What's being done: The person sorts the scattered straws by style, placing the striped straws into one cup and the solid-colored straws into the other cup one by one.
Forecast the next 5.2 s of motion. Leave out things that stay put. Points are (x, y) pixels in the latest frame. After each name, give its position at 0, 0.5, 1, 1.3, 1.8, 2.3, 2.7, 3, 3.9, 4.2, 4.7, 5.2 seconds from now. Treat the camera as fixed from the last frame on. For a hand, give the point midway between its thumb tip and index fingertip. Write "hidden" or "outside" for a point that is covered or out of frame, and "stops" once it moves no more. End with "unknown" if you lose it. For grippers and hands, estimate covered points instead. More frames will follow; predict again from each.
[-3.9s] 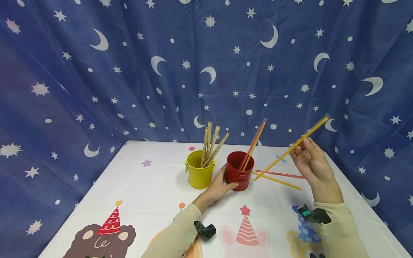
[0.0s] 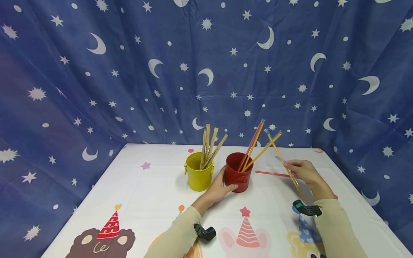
yellow wrapped straw: (286, 167) (296, 149) (303, 138) (302, 137) (285, 141) (257, 153) stops
right hand: (282, 164) (294, 149) (300, 140) (296, 139) (279, 143) (256, 158) (259, 161) (267, 164) (277, 170) (280, 174) (284, 177) (286, 176)

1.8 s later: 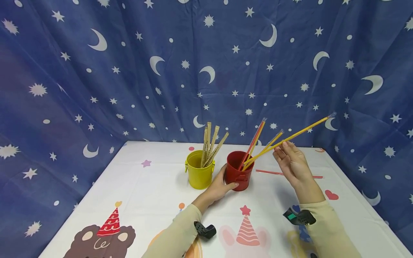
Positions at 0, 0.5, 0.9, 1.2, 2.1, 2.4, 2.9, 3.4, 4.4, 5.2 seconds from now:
yellow wrapped straw: (286, 140) (258, 152) stops
red wrapped straw: (288, 174) (288, 174) (288, 174) (288, 174) (288, 174) (288, 174) (290, 175) (293, 176) (309, 150) (295, 138)
right hand: (281, 142) (257, 157) (260, 160) (268, 163) (278, 169) (281, 173) (285, 176) (287, 175) (307, 146) (292, 139)

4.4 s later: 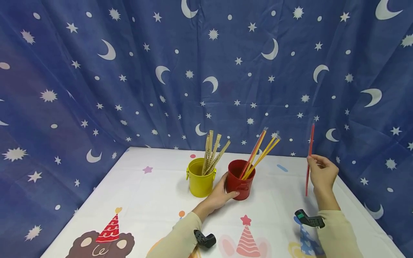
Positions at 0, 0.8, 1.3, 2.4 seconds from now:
red wrapped straw: (310, 159) (296, 147) (271, 155) (264, 160)
right hand: (308, 155) (294, 147) (267, 159) unknown

